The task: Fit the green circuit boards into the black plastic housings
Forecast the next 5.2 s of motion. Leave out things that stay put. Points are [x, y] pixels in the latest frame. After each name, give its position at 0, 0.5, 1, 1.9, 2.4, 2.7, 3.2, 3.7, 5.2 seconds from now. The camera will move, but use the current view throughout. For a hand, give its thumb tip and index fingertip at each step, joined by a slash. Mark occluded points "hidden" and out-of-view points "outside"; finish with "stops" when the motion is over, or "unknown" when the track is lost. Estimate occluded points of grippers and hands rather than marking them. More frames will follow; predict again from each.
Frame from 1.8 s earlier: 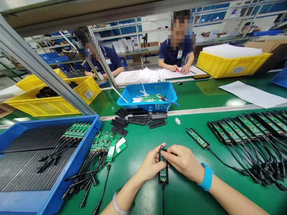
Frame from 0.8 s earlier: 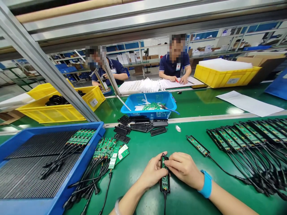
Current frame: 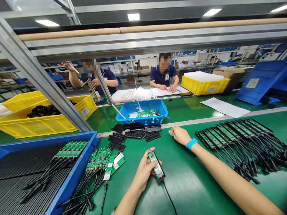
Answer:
green circuit board in black housing with cable: [156, 165] [162, 162] [184, 151] stops
green circuit board with cable: [109, 169] [109, 169] [109, 169] [163, 150] [161, 147] [159, 152] [155, 158] [154, 157] [151, 160]
black plastic housing: hidden hidden hidden hidden [153, 150] [152, 161] [154, 159] [154, 158] [150, 160]
left hand: [159, 160]/[153, 149] [163, 161]/[157, 150] [162, 171]/[163, 163] [150, 147]/[152, 142] [154, 151]/[152, 148] [150, 151]/[151, 151] [153, 158]/[148, 149] [151, 155]/[142, 142] [152, 155]/[141, 144]
right hand: [171, 132]/[171, 134] [168, 170]/[162, 157] [182, 157]/[177, 150] [166, 156]/[156, 152] [166, 155]/[163, 145] [165, 159]/[159, 150] [163, 164]/[161, 157] [165, 164]/[159, 155] [159, 169]/[169, 178]

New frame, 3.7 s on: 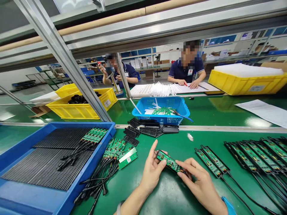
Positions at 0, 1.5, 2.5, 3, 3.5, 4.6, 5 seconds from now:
green circuit board with cable: [169, 161] [164, 163] [165, 165] [164, 163] [173, 189] [173, 177] [171, 169]
black plastic housing: [168, 162] [164, 164] [165, 166] [165, 164] [173, 189] [173, 177] [171, 169]
left hand: [166, 159]/[157, 142] [167, 160]/[155, 144] [169, 163]/[157, 144] [167, 161]/[156, 143] [177, 190]/[173, 158] [178, 175]/[168, 151] [175, 168]/[167, 153]
right hand: [181, 172]/[175, 161] [173, 177]/[184, 190] [177, 173]/[176, 181] [176, 172]/[178, 186] [178, 177]/[171, 172] [191, 134]/[191, 138] [180, 176]/[173, 166]

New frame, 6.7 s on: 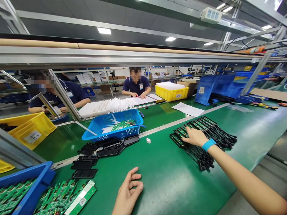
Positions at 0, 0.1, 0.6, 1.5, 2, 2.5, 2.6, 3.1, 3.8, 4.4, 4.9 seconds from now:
row of assembled housings with cables: [198, 133] [199, 133] [201, 130] [169, 134] stops
green circuit board with cable: [80, 198] [80, 198] [80, 198] [80, 198] [71, 201] [134, 168] [135, 169] [136, 164] [131, 173] [131, 179] [126, 176]
black plastic housing: [84, 174] [84, 174] [84, 174] [84, 174] [84, 174] [84, 172] [86, 176] [127, 171] [131, 173] [131, 180] [126, 177]
left hand: [141, 181]/[138, 169] [142, 182]/[138, 169] [141, 181]/[137, 170] [142, 187]/[144, 177] [64, 213]/[70, 207] [89, 176]/[97, 172] [78, 176]/[86, 175] [130, 174]/[125, 162] [125, 174]/[119, 160] [133, 175]/[120, 166] [127, 171]/[116, 164]
right hand: [184, 137]/[187, 130] [181, 139]/[186, 131] [179, 141]/[178, 130] [183, 132]/[184, 122] [131, 189]/[127, 185] [138, 171]/[137, 177] [139, 168]/[140, 178] [142, 172]/[139, 163] [142, 175]/[137, 170] [135, 180]/[136, 188] [138, 182]/[146, 185]

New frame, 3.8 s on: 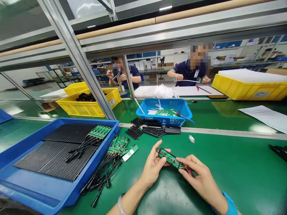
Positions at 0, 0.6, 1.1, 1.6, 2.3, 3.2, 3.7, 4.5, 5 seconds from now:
green circuit board with cable: [171, 159] [169, 164] [165, 159] [165, 159] [166, 162] [173, 190] [170, 167] [194, 159] [208, 163]
black plastic housing: [170, 160] [169, 165] [165, 160] [165, 160] [166, 163] [173, 191] [170, 168] [194, 159] [208, 164]
left hand: [167, 158]/[161, 142] [174, 163]/[160, 147] [168, 155]/[157, 144] [169, 157]/[156, 142] [169, 160]/[159, 143] [178, 189]/[183, 168] [171, 160]/[167, 152] [162, 153]/[159, 141] [105, 133]/[102, 132]
right hand: [181, 169]/[176, 160] [173, 168]/[171, 174] [175, 172]/[182, 179] [176, 168]/[176, 180] [174, 175]/[179, 184] [177, 174]/[175, 180] [194, 137]/[194, 142] [202, 162]/[196, 156] [184, 169]/[180, 160]

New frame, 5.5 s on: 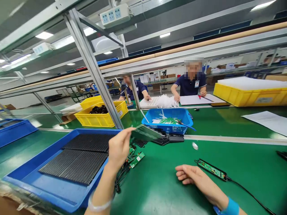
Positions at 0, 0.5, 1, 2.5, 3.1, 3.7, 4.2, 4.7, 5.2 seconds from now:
panel of green circuit boards with cables: [146, 133] [175, 175] [181, 184] [178, 187] [179, 191] [192, 201] [149, 160] [129, 149] [129, 149]
left hand: [130, 132]/[135, 128] [168, 162]/[171, 164] [175, 174]/[176, 168] [177, 177]/[181, 183] [172, 171]/[176, 185] [171, 177]/[173, 176] [130, 161]/[140, 154] [127, 165]/[127, 165] [150, 154]/[149, 153]
right hand: [181, 166]/[176, 172] [185, 161]/[183, 166] [187, 159]/[187, 169] [182, 165]/[181, 179] [178, 168]/[177, 174] [180, 182]/[177, 185] [174, 182]/[171, 168] [173, 184]/[168, 180] [180, 165]/[172, 167]

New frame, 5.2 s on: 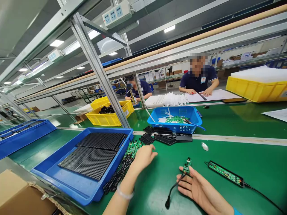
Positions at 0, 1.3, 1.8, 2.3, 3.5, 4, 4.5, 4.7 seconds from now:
green circuit board with cable: [187, 167] [191, 157] [197, 152] [185, 161] [180, 170] [176, 164] stops
black plastic housing: hidden [187, 162] [194, 169] [184, 164] [179, 169] [175, 164] stops
bunch of black plastic housings: [157, 139] [170, 148] stops
left hand: [156, 154]/[155, 152] [164, 146]/[164, 145] [185, 170]/[189, 166] [182, 164]/[177, 150] [183, 167]/[173, 154] [177, 161]/[170, 152] [179, 163]/[172, 154] [177, 163]/[171, 154]
right hand: [188, 166]/[179, 168] [196, 161]/[189, 167] [200, 164]/[200, 167] [196, 170]/[190, 162] [184, 175]/[179, 178] [186, 176]/[192, 184] stops

